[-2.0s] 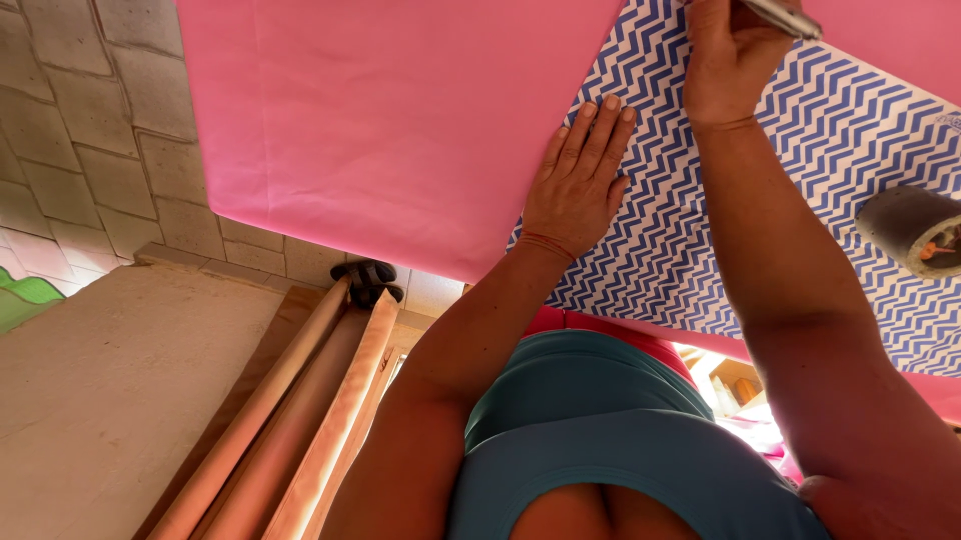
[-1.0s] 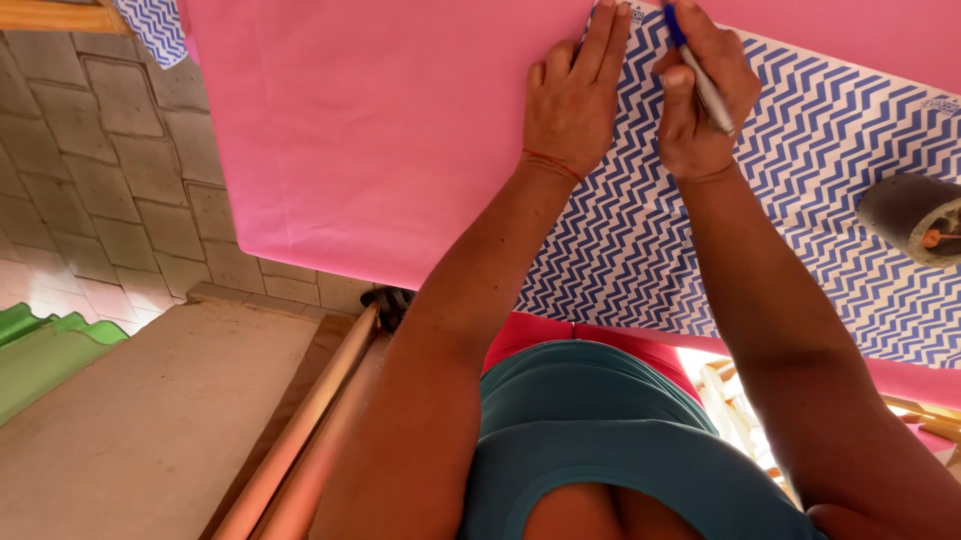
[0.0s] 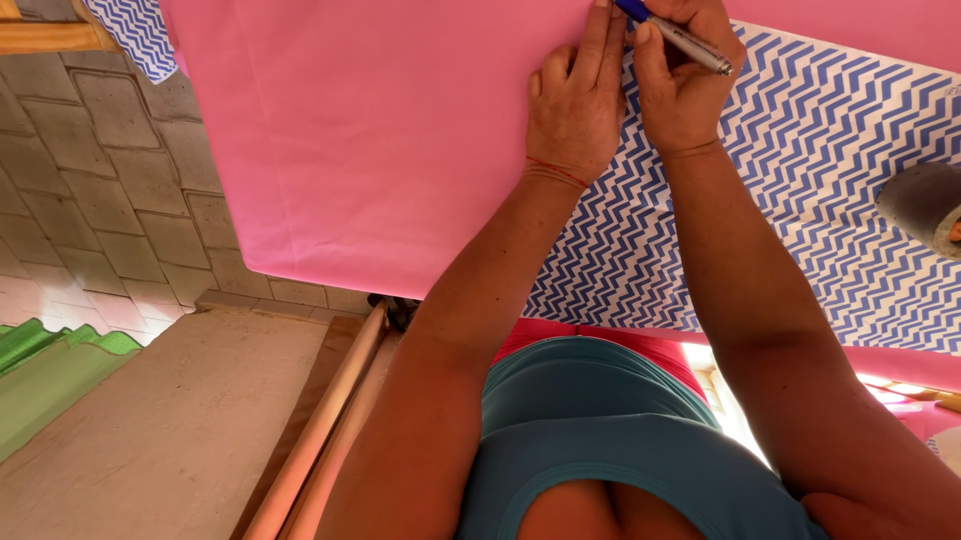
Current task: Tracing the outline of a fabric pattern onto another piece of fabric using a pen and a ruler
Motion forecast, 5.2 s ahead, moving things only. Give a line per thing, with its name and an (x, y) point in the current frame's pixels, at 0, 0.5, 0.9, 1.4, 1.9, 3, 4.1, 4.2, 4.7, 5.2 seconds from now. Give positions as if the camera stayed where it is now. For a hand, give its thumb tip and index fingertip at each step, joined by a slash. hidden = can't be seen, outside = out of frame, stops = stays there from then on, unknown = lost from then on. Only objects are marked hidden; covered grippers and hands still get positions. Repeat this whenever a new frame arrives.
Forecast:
silver pen with blue grip: (674, 35) (685, 36) (688, 41) (713, 50) (713, 51) (764, 74) (807, 94) (816, 98) (856, 115) (884, 128)
right hand: (648, 15)/(645, 2) (654, 18)/(655, 4) (660, 17)/(661, 5) (689, 31)/(695, 18) (688, 32)/(693, 17) (745, 52)/(754, 37) (791, 73)/(801, 58) (801, 76)/(810, 63) (848, 89)/(854, 83) (879, 103)/(885, 97)

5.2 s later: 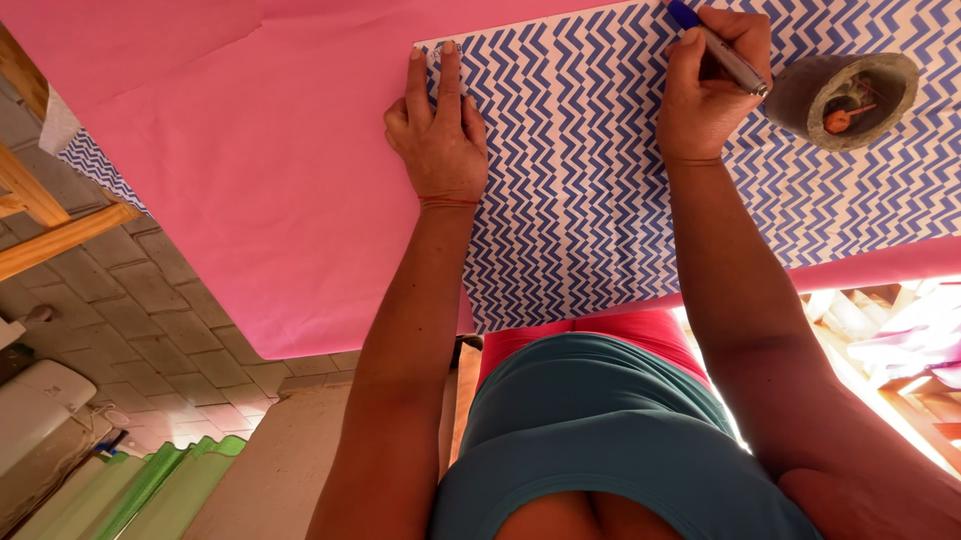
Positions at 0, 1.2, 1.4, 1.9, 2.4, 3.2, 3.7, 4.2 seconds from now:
silver pen with blue grip: (718, 46) (685, 78) (843, 89) outside outside outside hidden hidden
gray stone cup weight: (844, 100) (844, 100) (844, 93) (896, 90) outside outside stops
left hand: (462, 94)/(450, 51) (610, 89)/(620, 33) (613, 82)/(627, 29) (607, 84)/(618, 31) (603, 84)/(612, 29) (600, 79)/(615, 27) (614, 67)/(621, 10) (613, 75)/(620, 17)
right hand: (701, 26)/(703, 18) (635, 131)/(649, 80) (749, 151)/(791, 104) (911, 110)/outside outside outside unknown

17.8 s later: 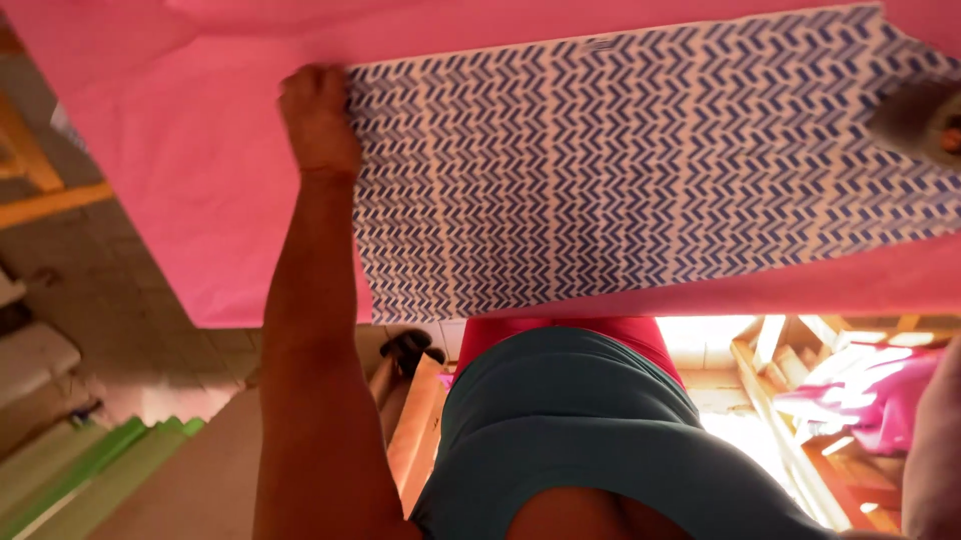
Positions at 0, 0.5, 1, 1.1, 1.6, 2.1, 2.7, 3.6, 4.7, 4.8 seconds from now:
silver pen with blue grip: hidden hidden hidden hidden (524, 104) (522, 98) (554, 98) (632, 100) (724, 103) (732, 103)
left hand: (336, 84)/(332, 75) (454, 128)/(356, 73) (443, 133)/(347, 84) (442, 133)/(345, 84) (436, 134)/(339, 85) (436, 133)/(341, 85) (434, 134)/(341, 85) (431, 136)/(340, 87) stops

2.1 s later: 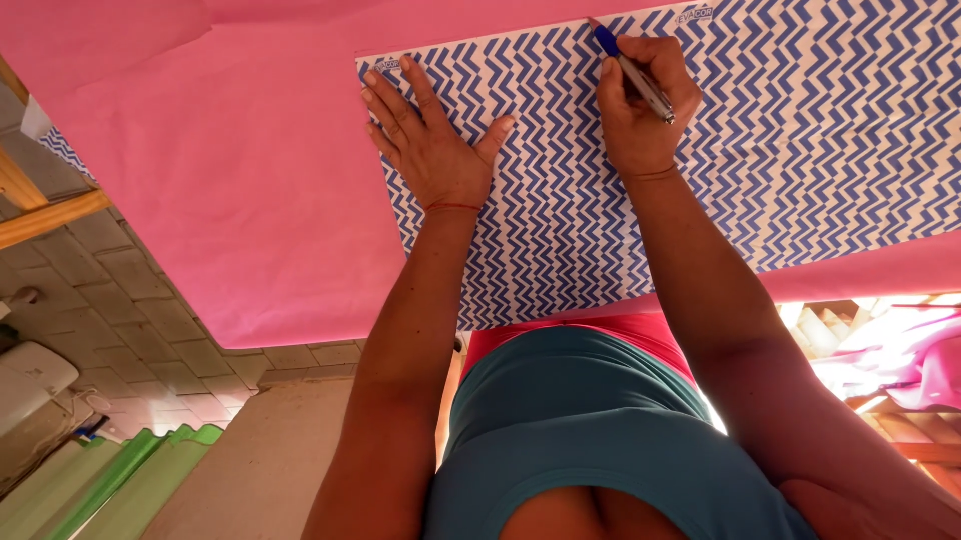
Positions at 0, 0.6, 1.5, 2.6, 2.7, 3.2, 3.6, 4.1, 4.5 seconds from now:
silver pen with blue grip: (632, 71) (671, 69) (764, 66) (872, 63) (883, 62) (937, 66) (920, 60) (926, 58) (947, 57)
right hand: (611, 56)/(620, 47) (648, 51)/(659, 44) (744, 40)/(758, 36) (855, 34)/(873, 31) (868, 33)/(884, 31) (923, 33)/(938, 32) (901, 29)/(916, 25) (911, 27)/(925, 25) (935, 26)/(948, 25)

